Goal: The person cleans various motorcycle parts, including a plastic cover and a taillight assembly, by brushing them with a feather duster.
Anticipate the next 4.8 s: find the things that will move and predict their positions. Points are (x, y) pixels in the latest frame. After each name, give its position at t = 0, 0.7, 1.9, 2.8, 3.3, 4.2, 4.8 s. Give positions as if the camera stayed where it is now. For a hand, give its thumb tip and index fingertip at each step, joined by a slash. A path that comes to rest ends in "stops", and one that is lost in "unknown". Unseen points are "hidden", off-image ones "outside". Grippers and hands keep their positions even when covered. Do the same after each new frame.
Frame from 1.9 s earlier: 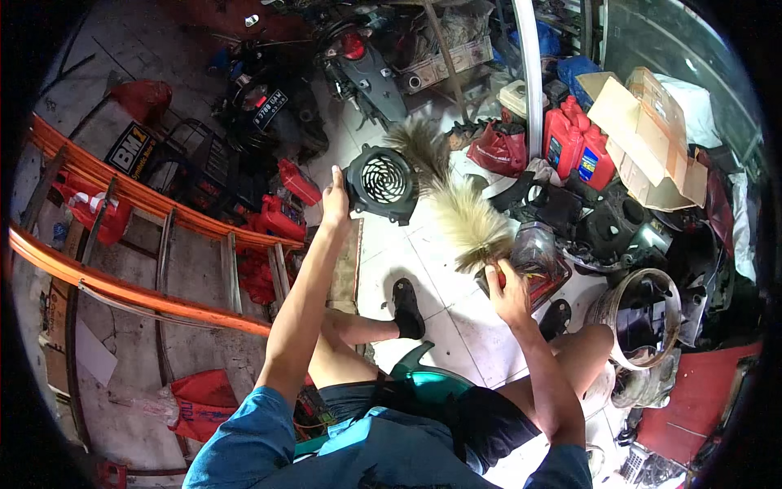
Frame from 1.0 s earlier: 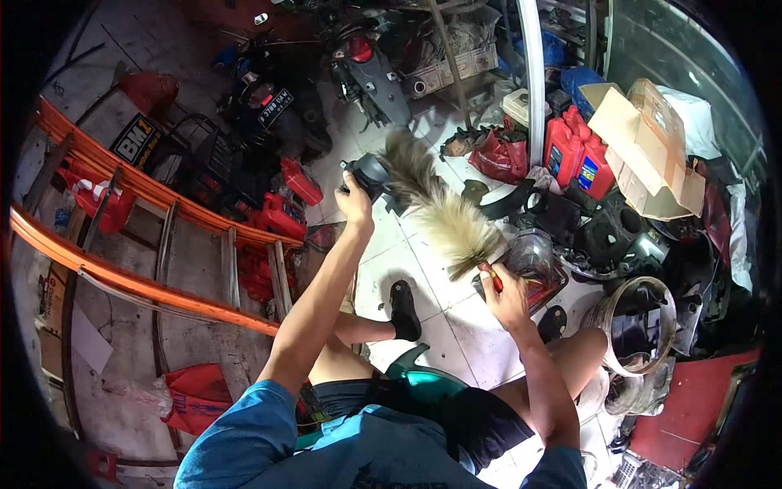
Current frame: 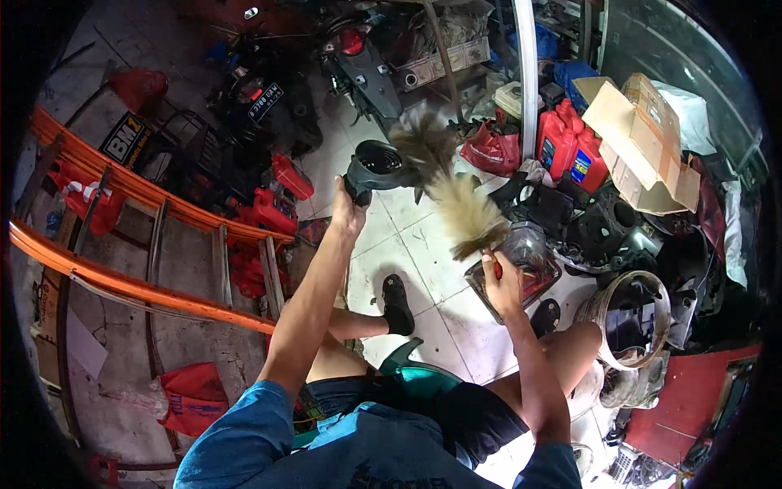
black plastic fan cover: (380, 170) (368, 166) (362, 166) (373, 211) (408, 221) (411, 258) (407, 252)
feather duster: (455, 196) (448, 205) (454, 195) (425, 226) (464, 216) (454, 273) (441, 274)
left hand: (337, 176)/(354, 172) (338, 185)/(354, 179) (332, 172)/(346, 168) (358, 190)/(360, 192) (394, 202)/(397, 205) (413, 263)/(406, 254) (415, 258)/(408, 254)
right hand: (487, 259)/(493, 266) (494, 261)/(497, 261) (496, 260)/(499, 261) (477, 276)/(484, 282) (494, 267)/(505, 277) (477, 327)/(485, 321) (469, 322)/(479, 330)

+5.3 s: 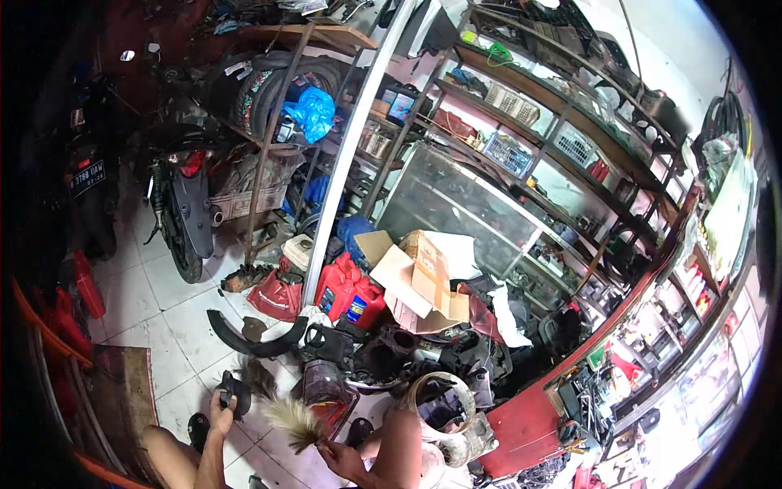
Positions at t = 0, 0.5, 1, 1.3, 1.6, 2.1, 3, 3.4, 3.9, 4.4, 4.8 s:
black plastic fan cover: (235, 395) (229, 392) (229, 392) (231, 395) (233, 394) (236, 395) (232, 394) (231, 395) (229, 400) (228, 418) (212, 416)
feather duster: (283, 411) (288, 406) (291, 410) (290, 415) (287, 418) (282, 415) (279, 416) (276, 405) (275, 409) (265, 423) (255, 421)
left hand: (232, 402)/(226, 396) (231, 405)/(225, 397) (227, 405)/(223, 398) (228, 406)/(223, 400) (230, 405)/(226, 399) (231, 408)/(228, 403) (228, 405)/(225, 398) (226, 405)/(223, 397) (222, 403)/(215, 400) (215, 415)/(229, 410) (203, 416)/(213, 410)
right hand: (319, 449)/(323, 446) (319, 444)/(322, 439) (318, 444)/(324, 441) (316, 446)/(320, 441) (315, 448)/(320, 447) (315, 448)/(319, 443) (314, 447)/(319, 445) (312, 446)/(314, 443) (313, 448)/(316, 448) (306, 453)/(310, 455) (305, 455)/(311, 457)

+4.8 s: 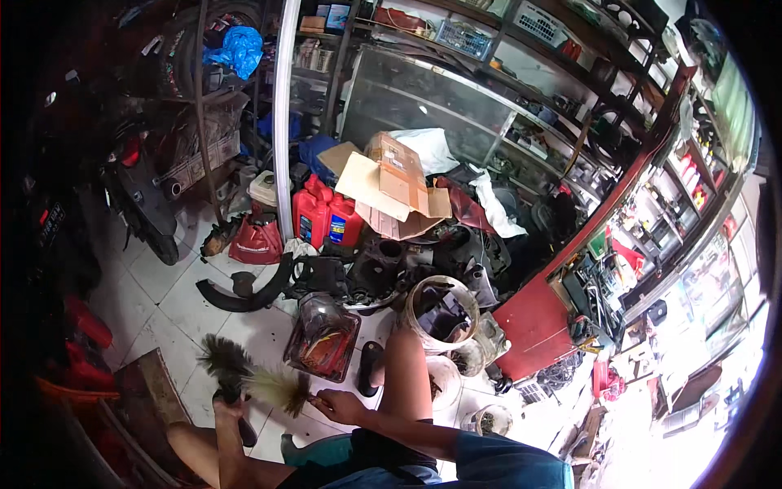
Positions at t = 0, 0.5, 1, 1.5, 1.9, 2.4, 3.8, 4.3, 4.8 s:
black plastic fan cover: (230, 386) (233, 380) (236, 378) (234, 377) (235, 374) (224, 366) stops
feather duster: (262, 380) (270, 371) (272, 367) (270, 372) (282, 366) (271, 360) (276, 356) (262, 367) (264, 361)

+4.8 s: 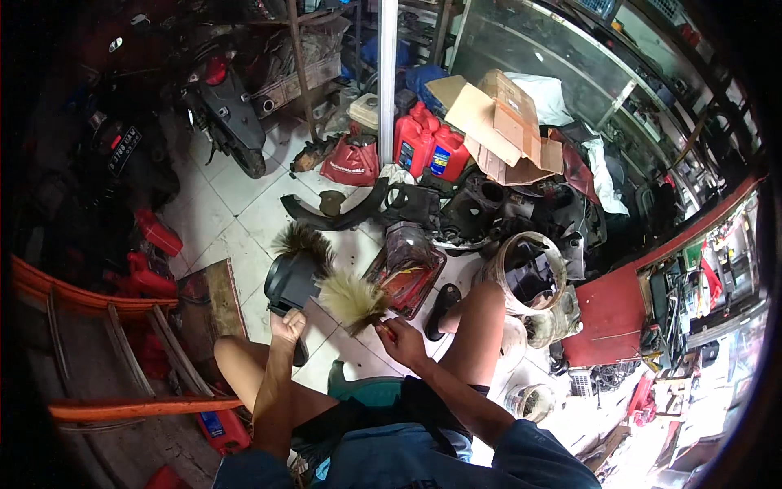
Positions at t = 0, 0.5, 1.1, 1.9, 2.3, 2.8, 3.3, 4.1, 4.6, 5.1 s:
black plastic fan cover: (291, 280) (295, 281) (283, 295) (295, 300) (291, 305) (301, 304) (308, 289) (296, 288) (287, 283) (257, 242)
feather duster: (337, 286) (342, 280) (321, 299) (333, 303) (329, 312) (330, 304) (347, 288) (346, 293) (337, 286) (342, 256)
left hand: (279, 300)/(285, 304) (281, 298)/(290, 300) (280, 309)/(284, 303) (290, 304)/(303, 301) (305, 310)/(311, 307) (309, 312)/(305, 307) (297, 297)/(301, 292) (278, 298)/(290, 290) (273, 288)/(280, 280) (241, 255)/(256, 248)
right hand: (382, 328)/(388, 330) (386, 325)/(390, 323) (379, 332)/(384, 331) (377, 336)/(383, 334) (376, 340)/(381, 339) (376, 331)/(382, 333) (384, 322)/(391, 329) (376, 326)/(381, 329) (369, 322)/(373, 325) (365, 307)/(368, 315)

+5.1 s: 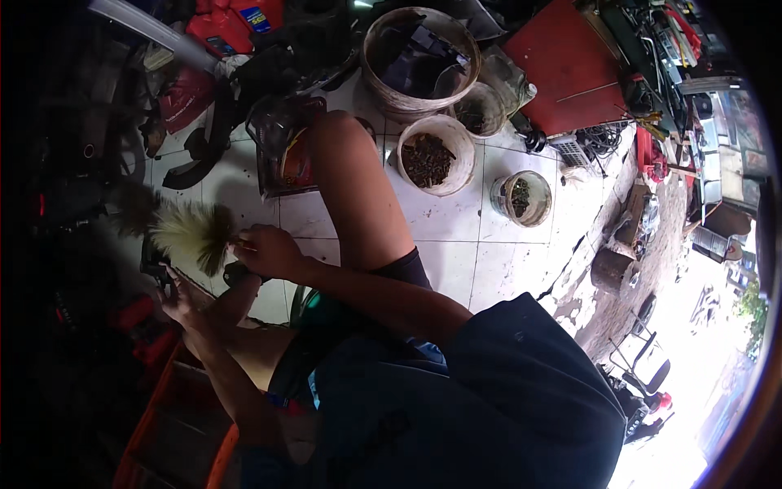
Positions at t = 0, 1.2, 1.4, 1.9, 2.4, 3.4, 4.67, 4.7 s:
black plastic fan cover: (156, 262) (214, 229) (228, 234) (254, 220) (253, 242) (187, 346) (183, 302) (190, 292)
feather duster: (181, 230) (201, 272) (216, 277) (239, 267) (239, 296) (184, 379) (186, 339) (191, 331)
left hand: (158, 284)/(160, 265) (200, 256)/(205, 246) (218, 262)/(222, 252) (236, 263)/(240, 253) (248, 257)/(254, 244) outside (238, 364)/(252, 338) (234, 339)/(246, 314)
right hand: (237, 249)/(252, 248) (253, 282)/(264, 279) (271, 284)/(281, 281) outside outside unknown

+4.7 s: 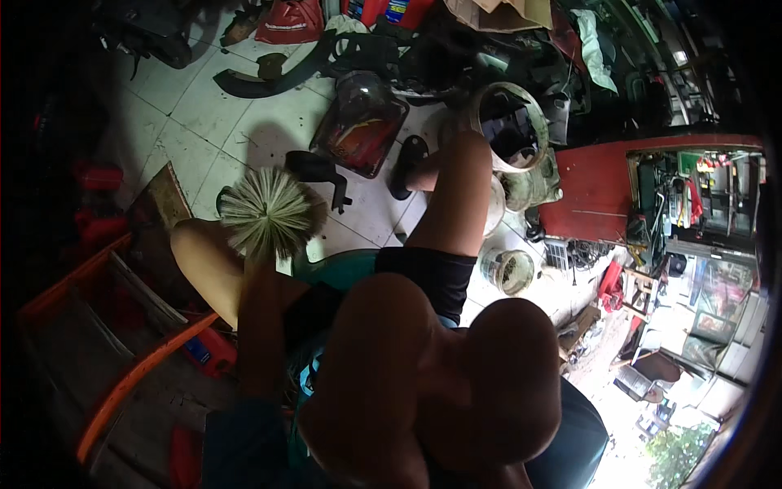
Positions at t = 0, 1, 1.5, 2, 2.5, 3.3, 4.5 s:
black plastic fan cover: (315, 175) (323, 125) (321, 132) (236, 183) (249, 175) (249, 183) (248, 174)
feather duster: (274, 213) (286, 190) (293, 182) (267, 181) (298, 153) (278, 171) (293, 165)
left hand: (338, 249)/(363, 232) (240, 174)/(250, 167) (237, 162)/(249, 155) (225, 180)/(229, 178) (241, 175)/(244, 175) (250, 182)/(247, 181) (254, 187)/(245, 182)
right hand: outside (332, 212)/(342, 185) (339, 203)/(340, 192) (341, 215)/(352, 222) (342, 208)/(353, 217) stops

